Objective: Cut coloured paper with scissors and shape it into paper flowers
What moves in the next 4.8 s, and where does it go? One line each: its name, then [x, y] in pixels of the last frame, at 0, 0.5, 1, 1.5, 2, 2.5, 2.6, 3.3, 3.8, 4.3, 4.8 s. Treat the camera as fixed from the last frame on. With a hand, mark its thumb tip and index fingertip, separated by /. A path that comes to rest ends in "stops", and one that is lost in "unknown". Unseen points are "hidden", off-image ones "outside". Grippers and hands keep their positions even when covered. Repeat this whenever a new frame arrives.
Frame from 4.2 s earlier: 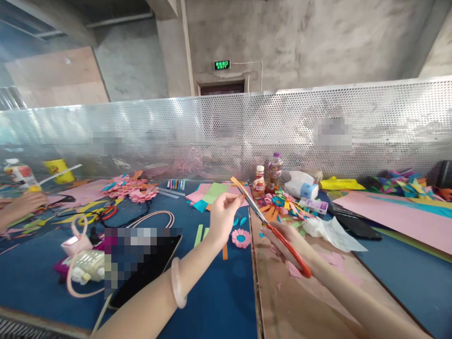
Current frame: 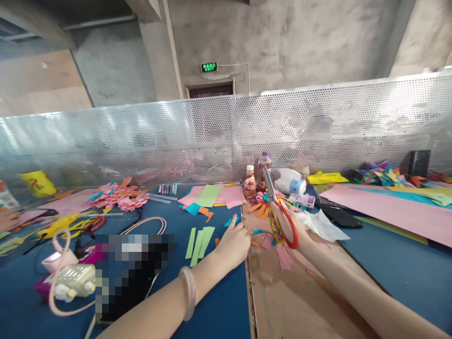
scissors with red and yellow handles: [276, 204] [276, 204] [275, 205] [275, 205] [275, 205] [274, 206] [274, 206] [272, 207] [268, 211] [264, 227] [263, 226]
orange paper strip: hidden hidden [232, 204] [222, 226] [219, 240] [219, 246] [218, 248] [217, 253] stops
left hand: [248, 241]/[253, 242] [247, 238]/[250, 241] [233, 208]/[236, 206] [223, 227]/[222, 223] [220, 240]/[217, 236] [220, 249]/[217, 244] [220, 250]/[217, 246] [226, 242]/[224, 233] [242, 233]/[246, 232] [252, 241]/[253, 236] unknown
right hand: [273, 205]/[271, 215] [272, 205]/[271, 216] [272, 205]/[272, 215] [272, 206]/[271, 216] [271, 207]/[271, 217] [270, 208]/[270, 216] [270, 208]/[270, 217] [269, 209]/[269, 219] [266, 218]/[271, 220] [269, 230]/[271, 226] [268, 230]/[271, 226]

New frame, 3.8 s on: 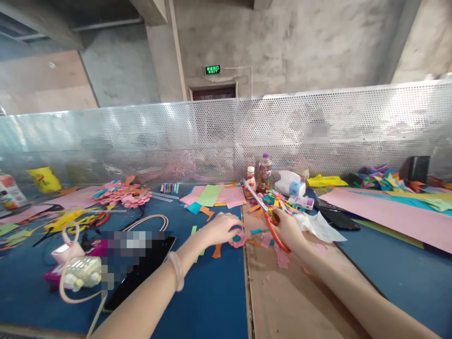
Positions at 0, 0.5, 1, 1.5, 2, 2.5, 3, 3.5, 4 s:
scissors with red and yellow handles: [267, 211] [263, 226] stops
left hand: [241, 231]/[245, 230] [251, 240]/[252, 235] unknown
right hand: [265, 218]/[270, 220] [268, 230]/[270, 226] stops

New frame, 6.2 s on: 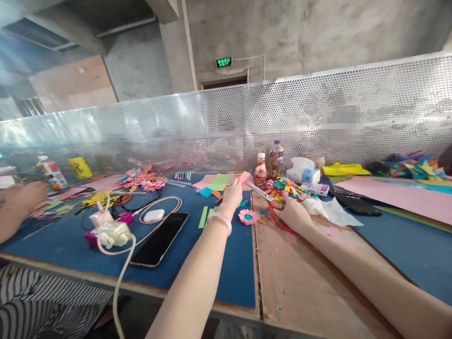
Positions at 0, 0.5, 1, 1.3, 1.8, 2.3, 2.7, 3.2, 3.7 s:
scissors with red and yellow handles: [271, 201] [278, 192] [275, 193] [270, 201] [270, 202] [270, 202] [274, 198] [292, 185] [273, 189]
small pink paper square: [244, 178] [239, 176] [235, 173] [232, 172] [234, 174] [235, 176] [240, 171] [245, 156] [244, 166]
right hand: [273, 206]/[280, 202] [278, 200]/[286, 194] [276, 202]/[283, 196] [273, 208]/[279, 205] [273, 209]/[278, 206] [274, 210]/[279, 205] [277, 205]/[283, 201] [285, 194]/[296, 186] [272, 200]/[285, 186]

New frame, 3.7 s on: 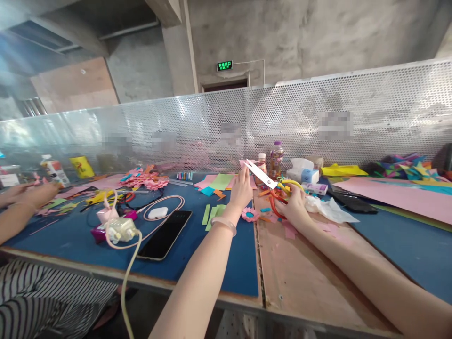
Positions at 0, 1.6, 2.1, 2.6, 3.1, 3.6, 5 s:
scissors with red and yellow handles: [274, 187] hidden hidden hidden [269, 202] stops
small pink paper square: [246, 165] [256, 180] [259, 185] [256, 182] [255, 186] [252, 186] [247, 174]
left hand: [248, 184]/[249, 165] [253, 188]/[260, 179] [259, 189]/[264, 188] [251, 189]/[253, 177] [251, 191]/[258, 183] [255, 186]/[252, 186] [244, 178]/[247, 183]

